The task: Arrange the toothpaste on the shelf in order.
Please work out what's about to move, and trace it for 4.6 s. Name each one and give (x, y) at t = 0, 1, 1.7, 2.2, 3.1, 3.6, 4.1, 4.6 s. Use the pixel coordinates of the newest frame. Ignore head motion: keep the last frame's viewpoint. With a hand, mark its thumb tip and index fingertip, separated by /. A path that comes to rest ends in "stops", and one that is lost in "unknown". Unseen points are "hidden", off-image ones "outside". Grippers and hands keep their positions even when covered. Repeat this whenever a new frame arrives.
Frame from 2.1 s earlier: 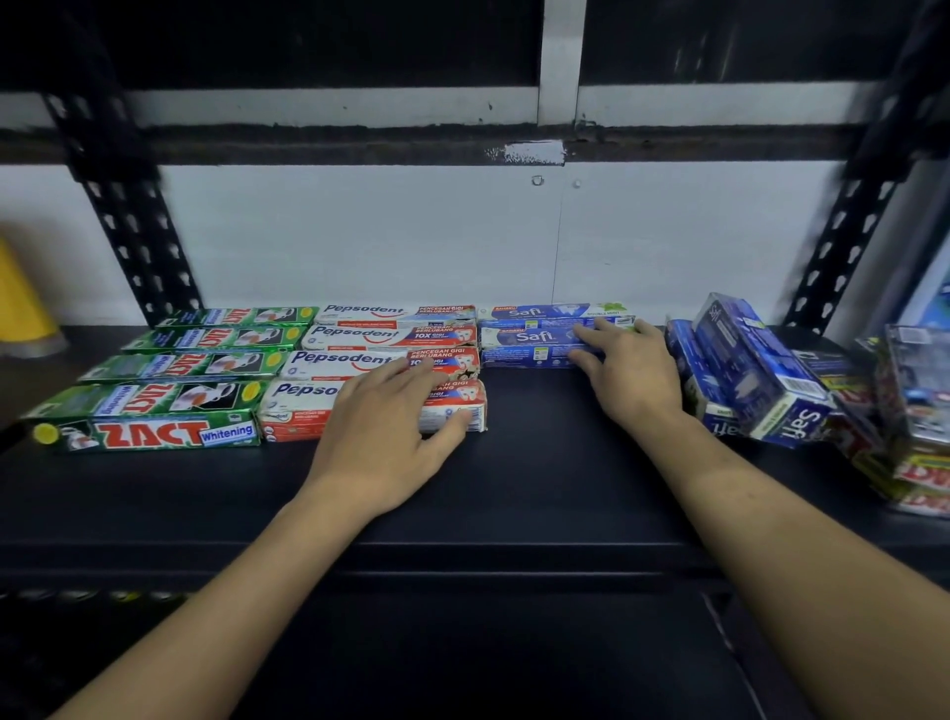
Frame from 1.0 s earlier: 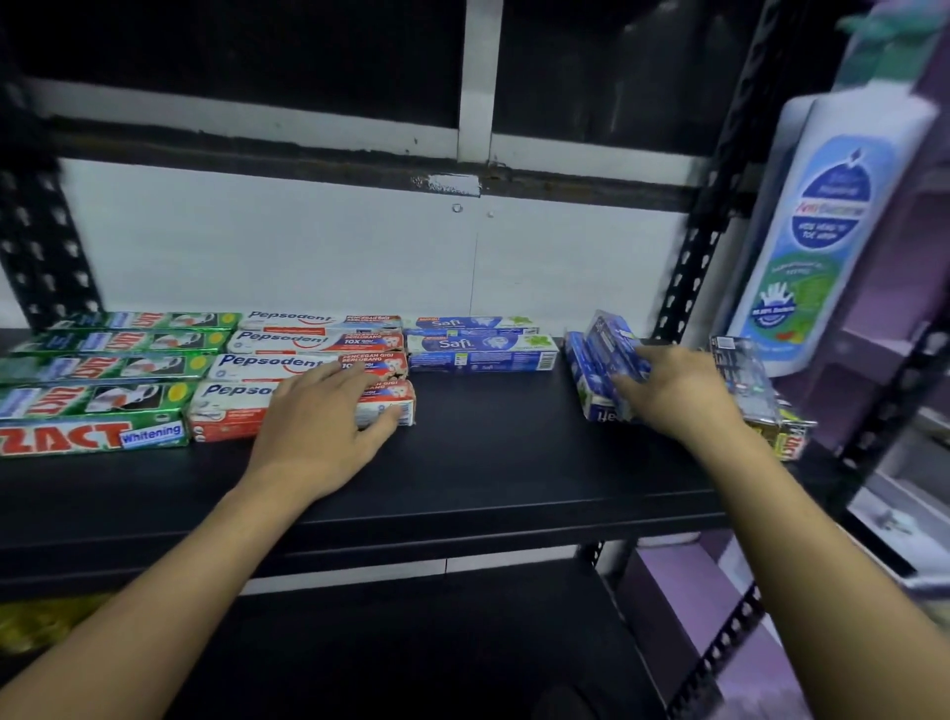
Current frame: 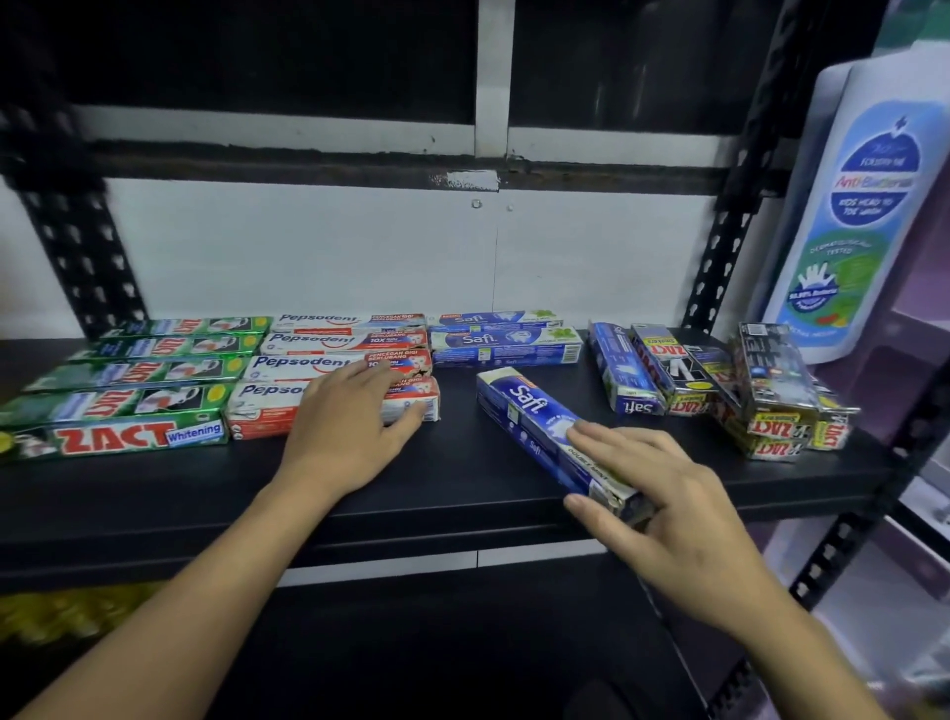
blue Safi toothpaste box: (558, 441) (530, 393) (515, 380) (519, 373) stops
left hand: (422, 400)/(402, 370) (423, 400)/(401, 369) (423, 399)/(401, 369) (422, 398)/(400, 366) (426, 399)/(403, 370) (432, 353)/(416, 354) (430, 359)/(415, 354) (427, 368)/(409, 354)
right hand: (570, 504)/(564, 437) (591, 418)/(572, 380) (594, 390)/(557, 363) (599, 385)/(558, 348) (520, 374)/(523, 347) (518, 375)/(519, 355) (514, 373)/(516, 353) (511, 374)/(522, 340)

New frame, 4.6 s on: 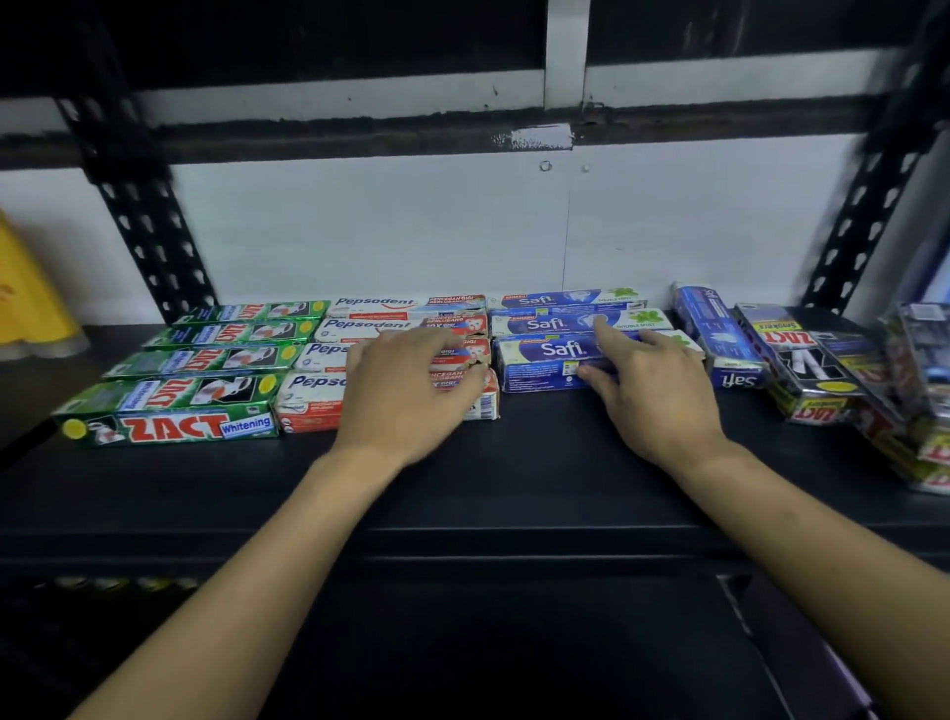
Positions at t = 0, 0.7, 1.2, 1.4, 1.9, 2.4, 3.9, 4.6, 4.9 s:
blue Safi toothpaste box: (717, 336) (717, 336) (717, 336) (717, 336) (715, 326) (730, 366) (937, 532) (734, 490) (723, 481)
left hand: (485, 363)/(466, 344) (475, 402)/(458, 352) (477, 397)/(460, 353) (477, 397)/(460, 354) (476, 396)/(459, 356) (478, 398)/(460, 361) stops
right hand: (583, 368)/(598, 326) (613, 376)/(607, 342) (617, 366)/(614, 345) (617, 365)/(614, 349) (682, 366)/(684, 329) (731, 418)/(739, 396) outside (821, 458)/(790, 450) (808, 476)/(807, 435)

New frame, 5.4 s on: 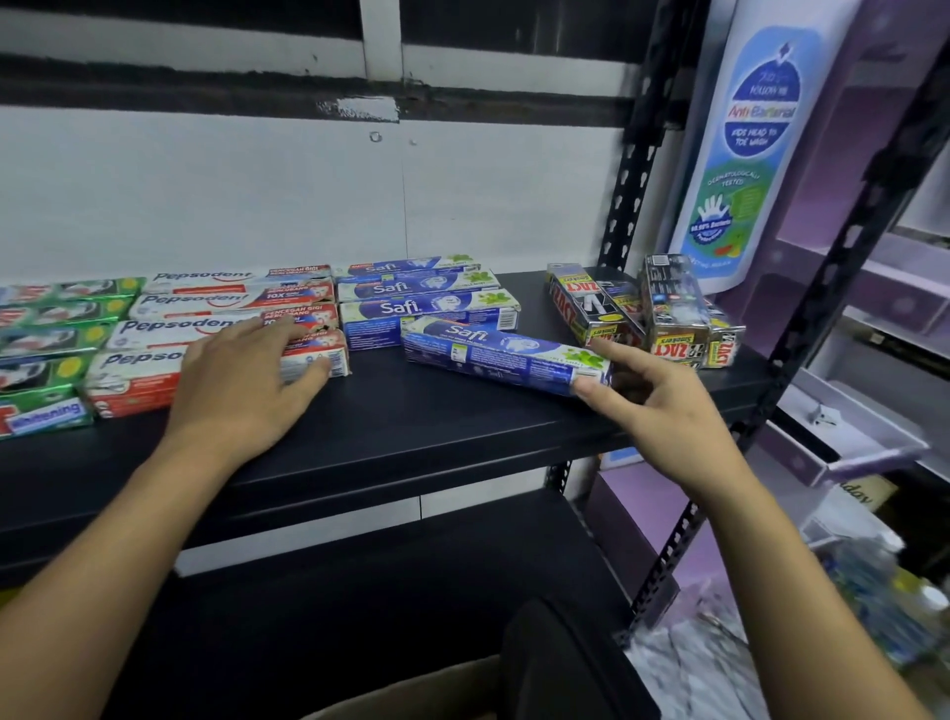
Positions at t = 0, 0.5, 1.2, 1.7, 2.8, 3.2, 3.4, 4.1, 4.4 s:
blue Safi toothpaste box: (505, 356) (504, 359) (500, 355) (500, 356) (500, 355) (467, 341) (459, 338) stops
left hand: (326, 356)/(304, 329) (329, 357)/(305, 335) (328, 357)/(303, 331) (329, 355)/(303, 334) (332, 357)/(306, 335) (328, 355)/(311, 322) (326, 351)/(313, 316) (362, 363)/(333, 296) (381, 363)/(340, 281)
right hand: (578, 385)/(589, 342) (576, 393)/(585, 345) (576, 388)/(579, 346) (582, 378)/(586, 338) (566, 382)/(572, 339) (541, 348)/(528, 314) (527, 339)/(509, 307) (486, 348)/(513, 282) (481, 353)/(514, 285)

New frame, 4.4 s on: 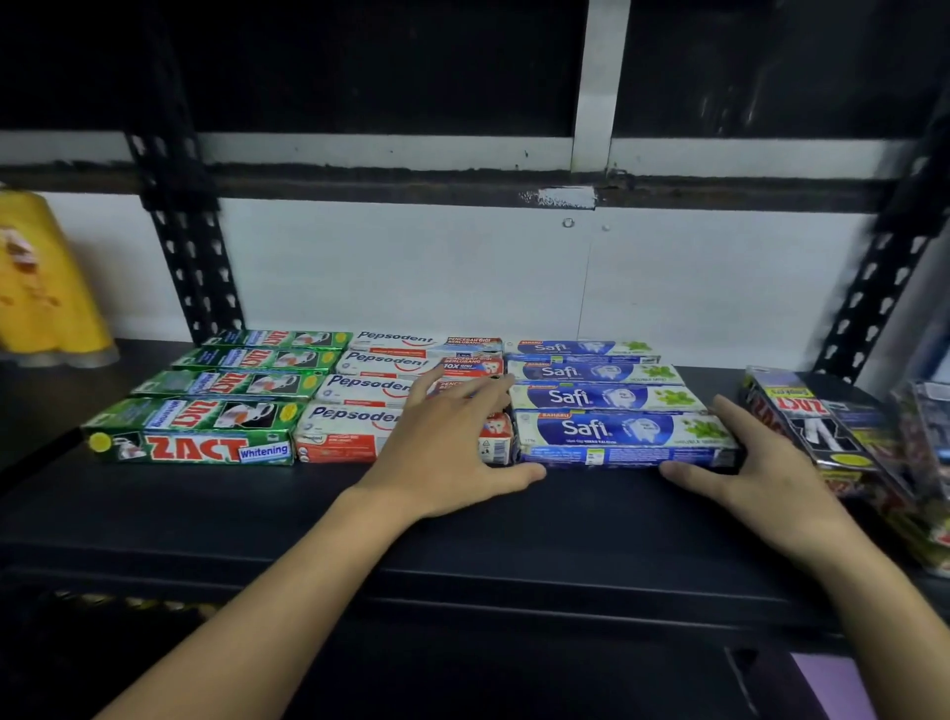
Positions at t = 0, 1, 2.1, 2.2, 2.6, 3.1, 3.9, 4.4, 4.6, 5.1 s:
left hand: (550, 467)/(519, 368) (549, 451)/(523, 371) (566, 397)/(531, 339) (569, 400)/(531, 339) (576, 389)/(548, 342) (645, 410)/(614, 374) (647, 406)/(608, 377) (632, 421)/(606, 356) (612, 456)/(616, 398) (576, 454)/(596, 417)

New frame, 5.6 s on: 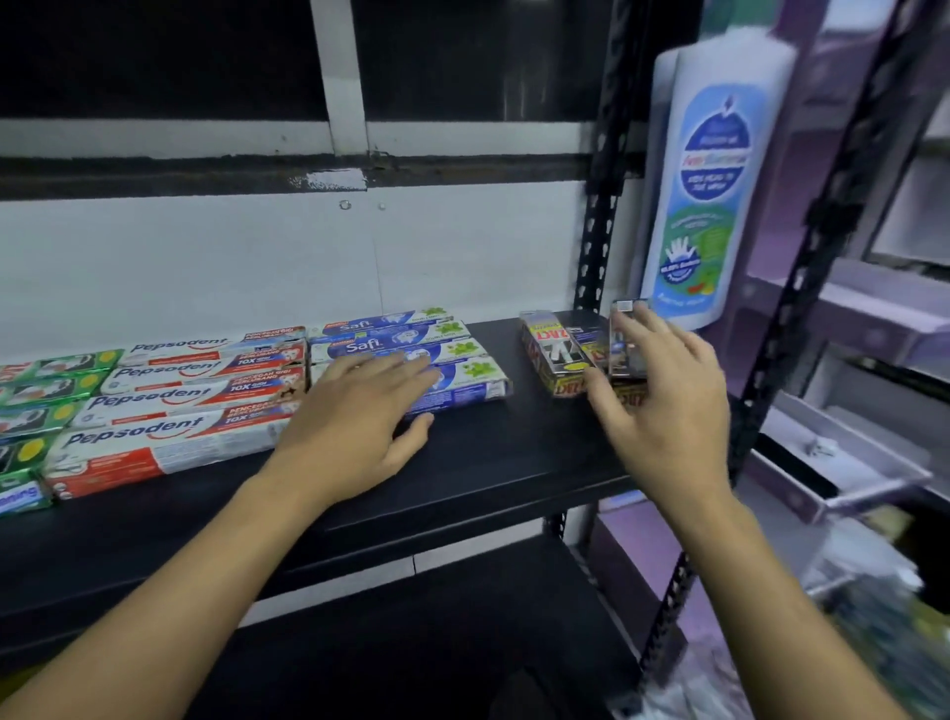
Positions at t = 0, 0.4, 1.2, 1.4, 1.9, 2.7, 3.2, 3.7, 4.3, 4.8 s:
black Zact Smokers toothpaste box: (554, 352) (552, 335) (554, 370) (551, 378) (529, 419) (425, 427) (503, 348) (574, 273) (548, 313) (529, 326)
black Zact Smokers toothpaste box: (629, 341) (643, 359) (722, 399) (714, 405) stops
left hand: (428, 416)/(431, 377) (609, 386)/(597, 319) (597, 419)/(584, 391) (579, 430)/(573, 403) (529, 475)/(500, 441) (331, 429)/(337, 343) (433, 348)/(424, 307) (446, 400)/(436, 357) (448, 402)/(436, 364) (445, 390)/(438, 364)
right hand: (593, 371)/(617, 320) (622, 409)/(646, 353) (706, 429)/(733, 382) (690, 448)/(718, 397) (621, 446)/(624, 403) (385, 406)/(364, 344) (499, 287)/(503, 233) (604, 237)/(630, 225) (574, 283)/(601, 295) (518, 329)/(534, 322)

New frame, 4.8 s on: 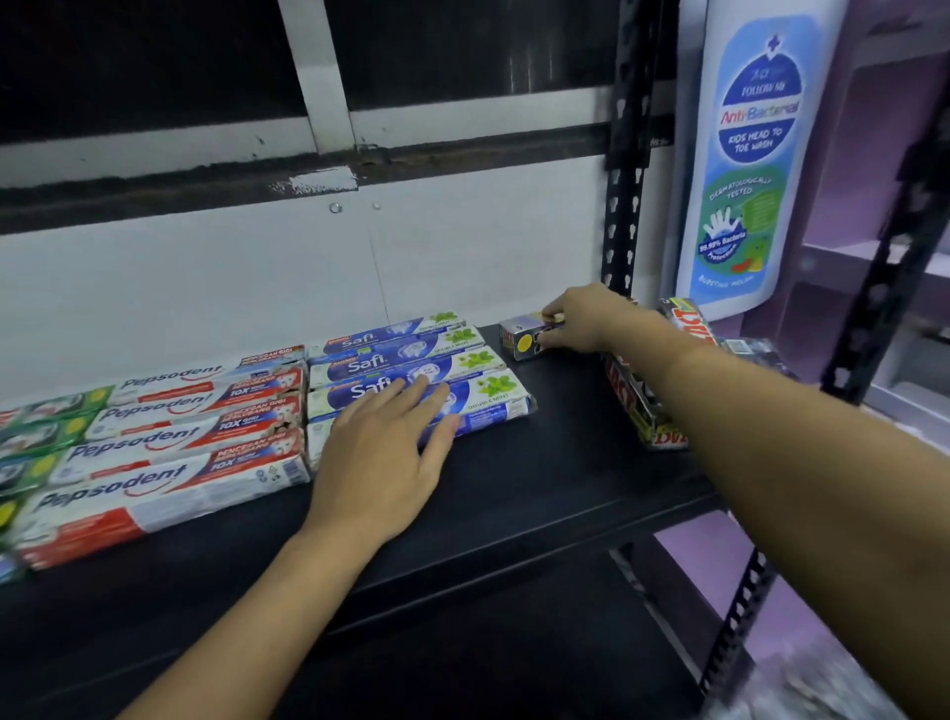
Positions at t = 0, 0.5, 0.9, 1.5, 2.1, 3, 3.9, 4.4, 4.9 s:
black Zact Smokers toothpaste box: (549, 328) (550, 320) (540, 311) (528, 311) (526, 308) (507, 314) stops
black Zact Smokers toothpaste box: (644, 404) (644, 404) (644, 404) (644, 404) (644, 404) (624, 397) (621, 353) (572, 319) (570, 333)
right hand: (537, 333)/(554, 323) (532, 333)/(525, 319) (519, 321)/(505, 310) (519, 324)/(516, 296) (513, 323)/(517, 282) (607, 463)/(607, 420) (652, 371)/(662, 311) (635, 303)/(597, 277) (590, 318)/(587, 304)

